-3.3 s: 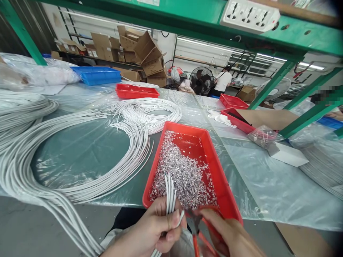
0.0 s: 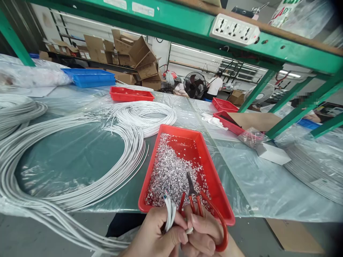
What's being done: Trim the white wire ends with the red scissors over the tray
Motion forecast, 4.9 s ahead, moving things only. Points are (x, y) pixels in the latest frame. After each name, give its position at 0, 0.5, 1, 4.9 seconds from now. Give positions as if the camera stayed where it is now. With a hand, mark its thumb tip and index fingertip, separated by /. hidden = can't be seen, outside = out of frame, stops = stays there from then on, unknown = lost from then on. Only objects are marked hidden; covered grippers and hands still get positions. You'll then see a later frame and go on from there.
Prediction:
red-handled scissors: (197, 205) (203, 203) (206, 210) (206, 186)
bundle of white wires: (170, 214) (170, 205) (170, 208) (167, 184)
left hand: (191, 229)/(183, 234) (185, 223)/(182, 228) (190, 221)/(184, 226) (182, 182)/(184, 186)
right hand: (191, 213)/(192, 226) (189, 209)/(184, 219) (184, 215)/(181, 217) (205, 206)/(195, 171)

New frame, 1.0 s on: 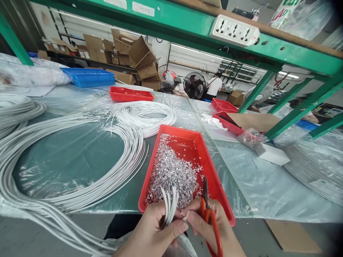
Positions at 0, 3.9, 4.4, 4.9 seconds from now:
red-handled scissors: (207, 212) (206, 187) (204, 191) (202, 196)
bundle of white wires: (170, 209) (168, 185) (166, 182) (169, 183)
left hand: (190, 223)/(184, 227) (183, 183)/(184, 187) (185, 183)/(179, 189) (185, 192)/(176, 207)
right hand: (185, 216)/(181, 219) (206, 207)/(195, 172) unknown

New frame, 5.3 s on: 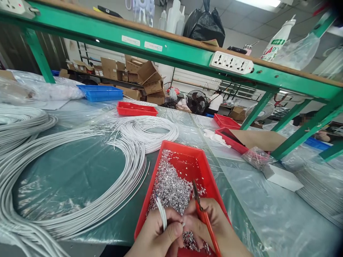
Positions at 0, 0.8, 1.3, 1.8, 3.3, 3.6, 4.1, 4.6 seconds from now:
red-handled scissors: (202, 213) (206, 199) (205, 207) (204, 209) (205, 230) (207, 227) (200, 203) (209, 213)
bundle of white wires: (162, 216) (165, 208) (167, 206) (172, 208) (167, 210) (168, 207) (170, 211) (174, 209)
left hand: (185, 220)/(181, 231) (185, 206)/(184, 216) (184, 207)/(183, 218) (190, 212)/(186, 217) (184, 219)/(180, 224) (179, 217)/(175, 227) (191, 221)/(185, 225) (183, 217)/(182, 228)
right hand: (187, 225)/(187, 222) (186, 205)/(187, 204) (183, 218)/(180, 212) (188, 221)/(180, 210) (209, 249)/(191, 214) (191, 231)/(181, 214) (192, 206)/(193, 224) (187, 232)/(182, 222)

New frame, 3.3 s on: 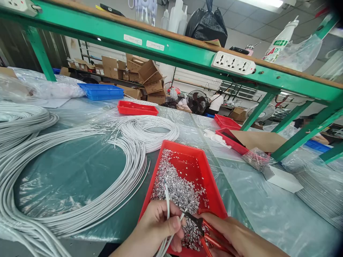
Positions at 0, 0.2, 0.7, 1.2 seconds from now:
red-handled scissors: (205, 229) (208, 227) (201, 203) (210, 213)
left hand: (185, 218)/(180, 223) (179, 216)/(175, 226) (192, 220)/(185, 224) (183, 216)/(182, 228)
right hand: (209, 249)/(191, 214) (191, 230)/(181, 214) (192, 205)/(193, 223) (187, 231)/(183, 222)

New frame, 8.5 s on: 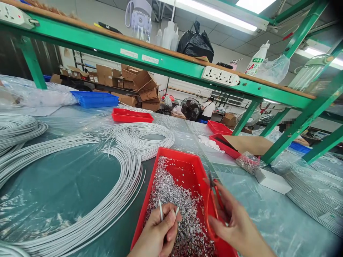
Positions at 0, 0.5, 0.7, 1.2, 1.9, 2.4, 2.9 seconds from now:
red-handled scissors: (213, 202) (194, 229) (196, 232) (202, 205) (205, 207) (218, 204) (210, 217)
bundle of white wires: (162, 215) (164, 219) (166, 222) (163, 217) (169, 224) (175, 235) (167, 231)
left hand: (179, 209)/(177, 220) (183, 210)/(181, 223) (184, 210)/(182, 225) (181, 209)/(179, 222) (188, 216)/(186, 229) (196, 235)/(192, 246) (194, 229)/(184, 237)
right hand: (205, 212)/(203, 183) outside/(192, 217) outside/(192, 212) (192, 222)/(193, 195) (189, 231)/(192, 195) (203, 206)/(203, 189) (198, 224)/(199, 198)

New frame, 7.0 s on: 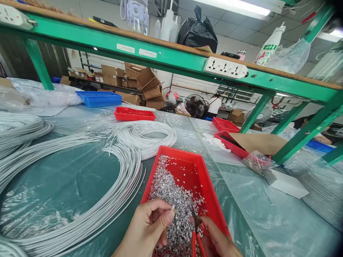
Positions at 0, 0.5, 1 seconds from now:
bundle of white wires: (170, 213) (172, 227) (165, 238)
left hand: (176, 208)/(171, 217) (178, 224)/(176, 235) (176, 225)/(173, 236)

